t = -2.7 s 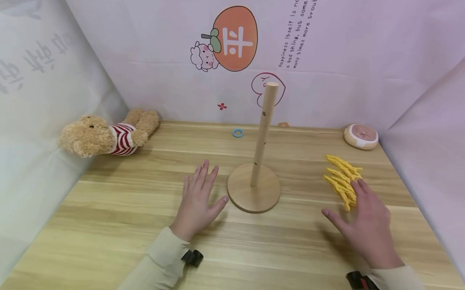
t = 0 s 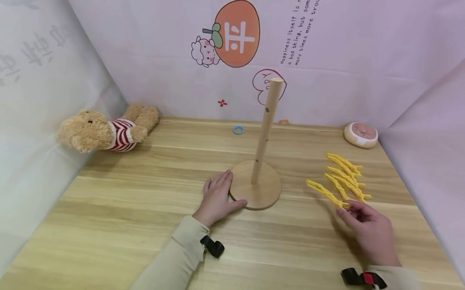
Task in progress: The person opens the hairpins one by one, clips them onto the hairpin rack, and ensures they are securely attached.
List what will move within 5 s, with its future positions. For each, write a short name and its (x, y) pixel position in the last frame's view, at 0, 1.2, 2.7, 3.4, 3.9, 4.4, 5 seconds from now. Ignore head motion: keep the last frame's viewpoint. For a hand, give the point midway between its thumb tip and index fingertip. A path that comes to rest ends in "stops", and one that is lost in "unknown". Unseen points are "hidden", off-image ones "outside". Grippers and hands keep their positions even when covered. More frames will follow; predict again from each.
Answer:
yellow hair clip: (326, 193) (279, 188) (260, 185) stops
right hand: (345, 206) (295, 199) (275, 191) (276, 191) (282, 193) (300, 194) (335, 188)

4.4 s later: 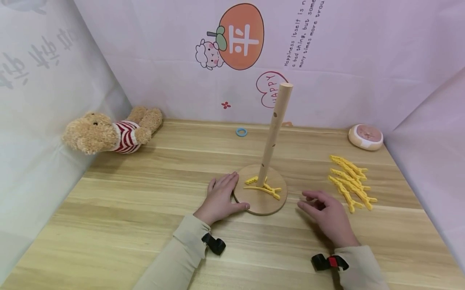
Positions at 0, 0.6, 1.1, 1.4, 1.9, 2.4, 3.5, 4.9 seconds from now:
yellow hair clip: (356, 190) (356, 190) (356, 190) (356, 190) (356, 191) (363, 188) (315, 182) (281, 185)
right hand: (304, 197) (340, 191) (366, 191) (374, 192) (378, 200) (379, 199) (335, 194) (298, 191)

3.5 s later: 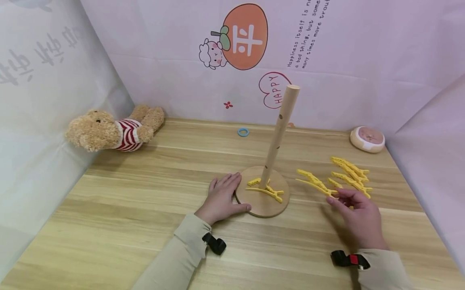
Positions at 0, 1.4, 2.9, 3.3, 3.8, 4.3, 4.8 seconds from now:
yellow hair clip: (317, 183) (283, 186) (269, 185) stops
yellow hair clip: (336, 184) (336, 184) (336, 184) (336, 184) (336, 184) (343, 193) (353, 198)
right hand: (336, 196) (299, 192) (286, 188) (301, 193) (332, 197) (361, 201) (368, 203)

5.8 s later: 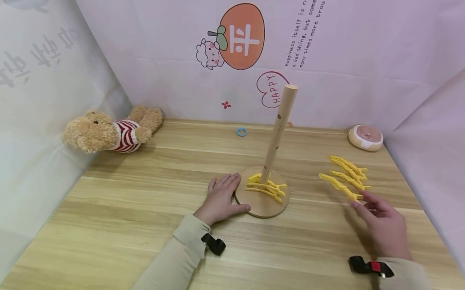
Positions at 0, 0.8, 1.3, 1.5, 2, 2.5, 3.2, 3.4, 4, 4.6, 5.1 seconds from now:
yellow hair clip: (341, 187) (302, 187) (289, 182) (286, 182) (283, 182) (275, 179) (268, 179) stops
right hand: (360, 197) (322, 197) (309, 196) (305, 196) (300, 194) (293, 189) (286, 185) (286, 185) (303, 181) (347, 179) (369, 181)

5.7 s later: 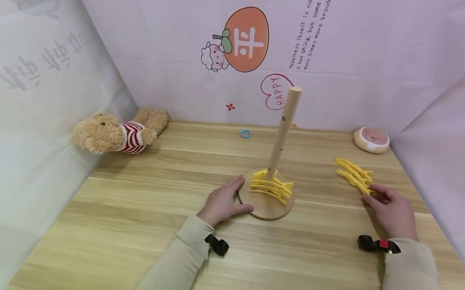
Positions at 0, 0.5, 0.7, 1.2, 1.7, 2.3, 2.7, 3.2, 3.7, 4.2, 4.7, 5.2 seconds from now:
yellow hair clip: (356, 182) (351, 175) (340, 172) (314, 174) (304, 174) (291, 179) (293, 176) (292, 178) (286, 176) (283, 175) (276, 176) (275, 176)
right hand: (370, 190) (365, 184) (355, 182) (332, 186) (323, 188) (310, 185) (315, 181) (311, 183) (308, 181) (302, 179) (291, 181) (293, 181)

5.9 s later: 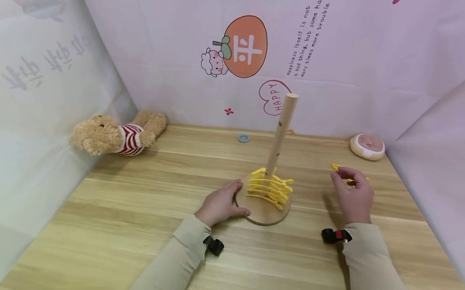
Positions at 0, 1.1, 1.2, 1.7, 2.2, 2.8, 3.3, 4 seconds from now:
yellow hair clip: (338, 168) (350, 177) (350, 178) (351, 178) (350, 178) (346, 170) (336, 155) (306, 161)
right hand: (341, 170) (365, 185) (365, 187) (365, 189) (360, 191) (365, 175) (358, 164) (333, 167)

